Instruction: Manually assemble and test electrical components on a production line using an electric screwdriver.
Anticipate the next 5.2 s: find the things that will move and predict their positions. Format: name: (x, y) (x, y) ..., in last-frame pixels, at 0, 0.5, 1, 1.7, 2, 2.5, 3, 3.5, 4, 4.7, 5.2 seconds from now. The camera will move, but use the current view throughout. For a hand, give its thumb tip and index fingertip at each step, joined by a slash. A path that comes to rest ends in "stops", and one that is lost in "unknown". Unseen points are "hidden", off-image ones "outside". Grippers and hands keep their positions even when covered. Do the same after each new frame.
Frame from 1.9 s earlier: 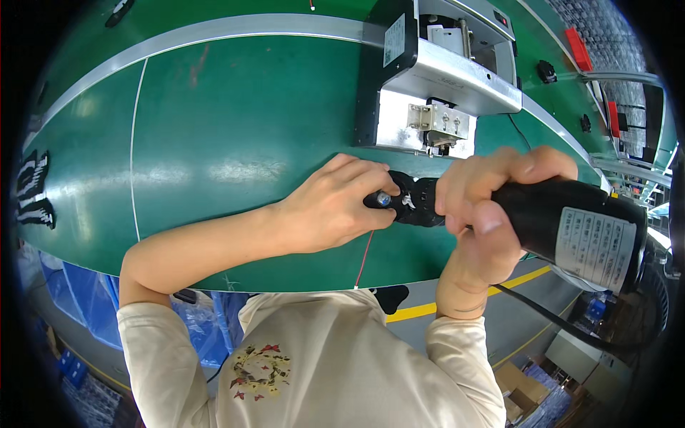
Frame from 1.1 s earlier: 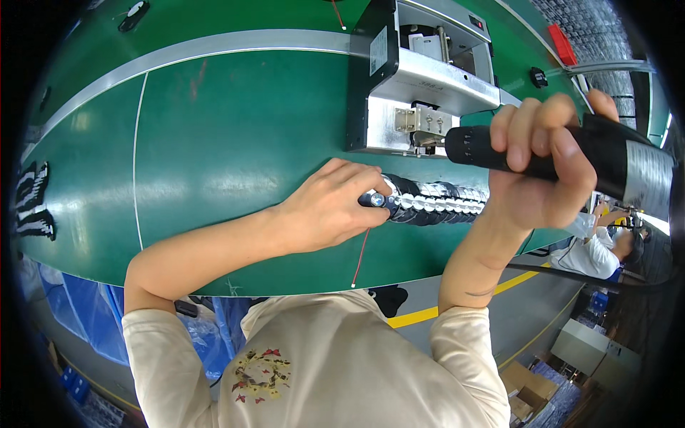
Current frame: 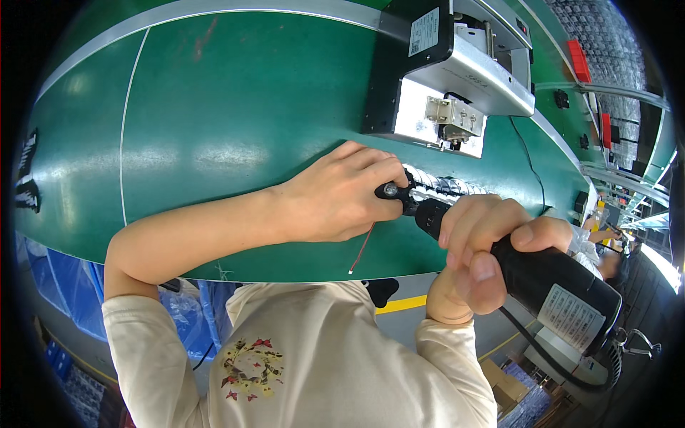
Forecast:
black electric screwdriver: (519, 262) (531, 246) (575, 221) (577, 226) (579, 228) (575, 227) (573, 235) (574, 241) (575, 245) (608, 225) (602, 175)
black round motor unit with red wire: (390, 192) (395, 188) (407, 193) (460, 216) (257, 85) hidden hidden hidden hidden hidden hidden
black round motor unit with red wire: outside outside outside outside outside outside (250, 64) (375, 204) (392, 193) (379, 197) (377, 203)
left hand: (371, 219)/(388, 212) (366, 214)/(392, 207) (361, 218)/(388, 207) (364, 236)/(395, 223) (179, 139)/(220, 99) outside (222, 49)/(225, 40) (348, 230)/(361, 221) (377, 222)/(397, 215) (370, 223)/(382, 218) (372, 228)/(379, 224)
right hand: (469, 259)/(529, 235) (495, 255)/(550, 206) (585, 214)/(611, 172) (573, 210)/(599, 177) (563, 211)/(589, 178) (558, 208)/(584, 180) (554, 218)/(581, 185) (546, 221)/(580, 183) (551, 235)/(585, 182) (625, 243)/(658, 157) (611, 179)/(628, 105)

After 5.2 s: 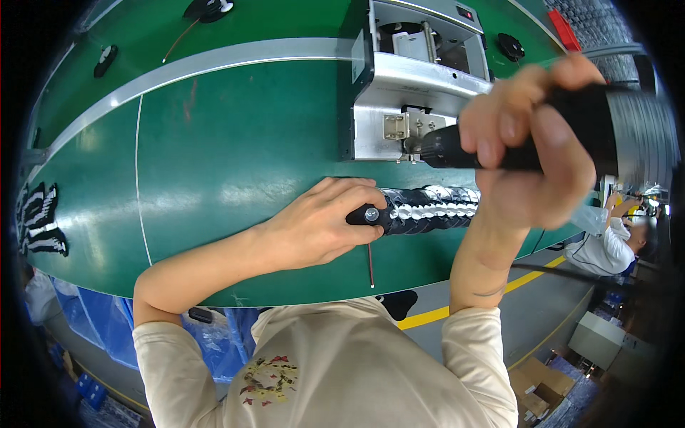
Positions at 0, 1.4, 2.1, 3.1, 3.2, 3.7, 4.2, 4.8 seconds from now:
black electric screwdriver: (551, 137) (556, 191) (493, 253) (525, 269) (560, 262) (570, 235) (571, 233) (577, 238)
black round motor unit with red wire: (369, 215) (366, 215) (363, 215) (367, 217) (360, 224) outside stops
black round motor unit with red wire: (105, 60) (105, 60) hidden hidden hidden (195, 4) (175, 57) (317, 195)
left hand: (367, 239)/(372, 234) (362, 238)/(378, 233) (365, 241)/(374, 233) (355, 240)/(377, 230) (346, 242)/(367, 232) (202, 28)/(195, 10) (154, 43)/(166, 63) (268, 205)/(275, 191)
right hand: (564, 138)/(562, 46) (579, 208)/(603, 125) (495, 281)/(546, 205) (526, 307)/(584, 211) (575, 303)/(631, 211) (561, 244)/(594, 175) (558, 244)/(580, 184) (550, 252)/(588, 173)

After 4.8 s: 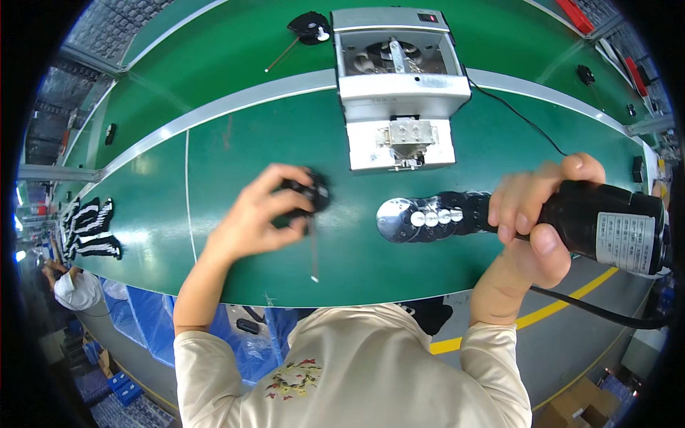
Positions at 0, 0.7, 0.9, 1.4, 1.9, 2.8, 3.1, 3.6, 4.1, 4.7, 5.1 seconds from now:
black electric screwdriver: (573, 219) (560, 224) (549, 192) (490, 92) (464, 200) (509, 159) (489, 99) (468, 234) (454, 271) (574, 228) (567, 215)
black round motor unit with red wire: (303, 196) (394, 221) (395, 223) (375, 223) (372, 219) (380, 218) (381, 218) (386, 219) (387, 220) (350, 237) (276, 31)
left hand: (299, 217)/(302, 205) (389, 249)/(404, 240) (394, 249)/(403, 240) (388, 249)/(396, 243) (387, 247)/(398, 240) (387, 243)/(397, 237) (386, 243)/(395, 238) (389, 243)/(397, 239) (387, 245)/(395, 241) (338, 252)/(361, 236) (194, 94)/(182, 83)
right hand: (540, 240)/(574, 142) (541, 258)/(578, 143) (563, 206)/(585, 74) (470, 89)/(457, 4) (447, 218)/(476, 130) (513, 160)/(529, 42) (471, 94)/(465, 11) (452, 247)/(484, 168) (405, 273)/(445, 239) (579, 261)/(626, 157) (548, 225)/(593, 147)

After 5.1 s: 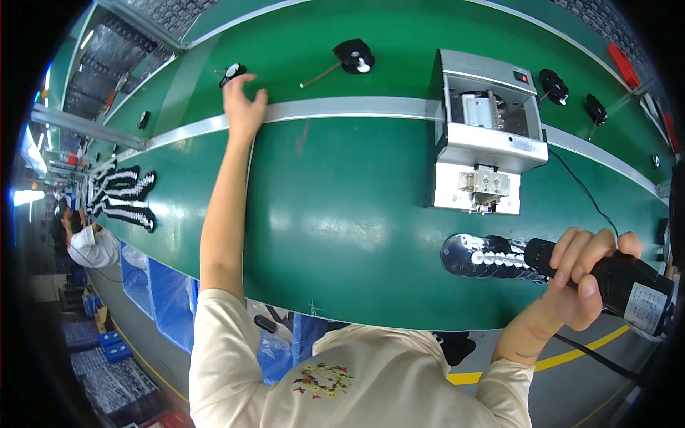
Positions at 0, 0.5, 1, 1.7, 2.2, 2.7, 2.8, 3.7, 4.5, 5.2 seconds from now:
black electric screwdriver: (599, 276) (601, 277) (597, 281) (597, 285) (601, 237) (574, 181) (566, 223) (531, 265) (567, 214) (515, 305)
black round motor unit with red wire: (232, 75) (252, 80) (347, 200) (456, 259) (454, 255) (444, 255) (446, 256) stops
left hand: (260, 93)/(249, 79) (232, 85)/(231, 83) (308, 197)/(306, 182) (438, 277)/(459, 273) (442, 275)/(452, 270) (438, 276)/(444, 272) stops
right hand: (584, 282)/(627, 224) (584, 281)/(617, 231) (575, 287)/(615, 224) (567, 302)/(610, 238) (596, 236)/(630, 149) (554, 176)/(564, 106) (554, 217)/(574, 145) (476, 264)/(512, 228) (555, 212)/(575, 140) (478, 304)/(524, 277)

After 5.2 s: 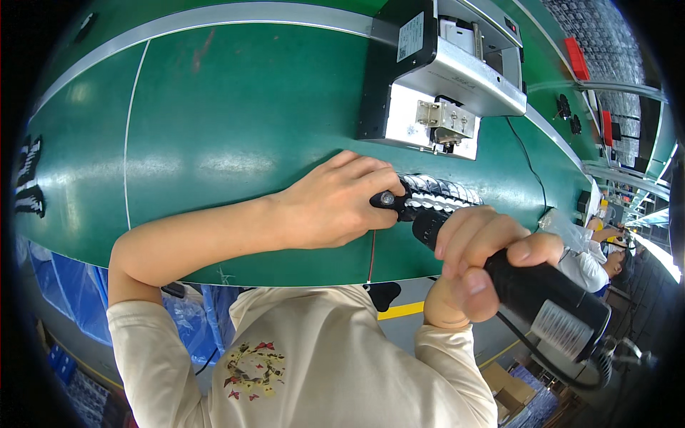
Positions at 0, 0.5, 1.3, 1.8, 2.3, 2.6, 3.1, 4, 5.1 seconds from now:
black electric screwdriver: (514, 276) (517, 268) (576, 235) (575, 229) (570, 216) (581, 226) (580, 227) (589, 209) (534, 223)
black round motor unit with red wire: (386, 199) (386, 195) outside outside stops
black round motor unit with red wire: hidden hidden hidden (105, 9) (224, 86) (277, 103) (456, 223) (436, 220) (377, 200)
left hand: (371, 226)/(386, 220) (363, 228)/(388, 219) (210, 33)/outside (111, 14)/(102, 18) (170, 64)/(177, 57) (214, 122)/(219, 103) (369, 225)/(390, 212) (372, 220)/(378, 211) (368, 225)/(374, 217)
right hand: (464, 272)/(525, 245) (456, 255)/(505, 221) (566, 235)/(604, 190) (539, 215)/(571, 166) (530, 198)/(559, 145) (551, 215)/(581, 164) (545, 220)/(580, 158) (567, 180)/(604, 123) (490, 217)/(544, 161)

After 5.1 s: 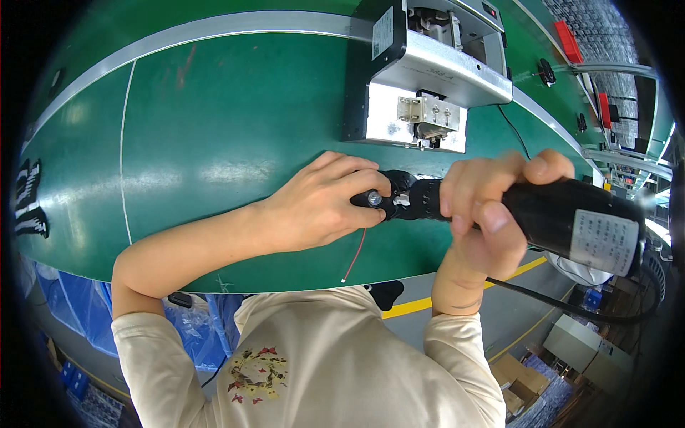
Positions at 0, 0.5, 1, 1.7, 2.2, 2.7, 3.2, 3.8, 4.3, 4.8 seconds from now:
black electric screwdriver: (530, 214) (514, 224) (584, 167) (521, 245) (503, 275) (574, 261) (571, 232) (573, 227) (578, 229) (581, 231)
black round motor unit with red wire: (371, 199) (371, 197) (376, 203) (366, 201) (369, 203) (380, 225) outside stops
black round motor unit with red wire: hidden hidden hidden hidden hidden hidden hidden (200, 121) (342, 160) (464, 231)
left hand: (367, 225)/(373, 217) (364, 225)/(373, 218) (358, 224)/(371, 219) (365, 223)/(372, 217) (357, 230)/(375, 221) (338, 226)/(368, 212) (131, 24)/(111, 12) (198, 92)/(186, 96) (224, 159)/(233, 134) (355, 222)/(385, 215)
right hand: (485, 210)/(537, 151) (433, 217)/(481, 171) (582, 156)/(616, 98) (489, 244)/(542, 200) (431, 261)/(487, 241) (560, 279)/(622, 225) (558, 229)/(594, 177) (548, 226)/(582, 167) (548, 220)/(585, 163) (545, 225)/(588, 162)

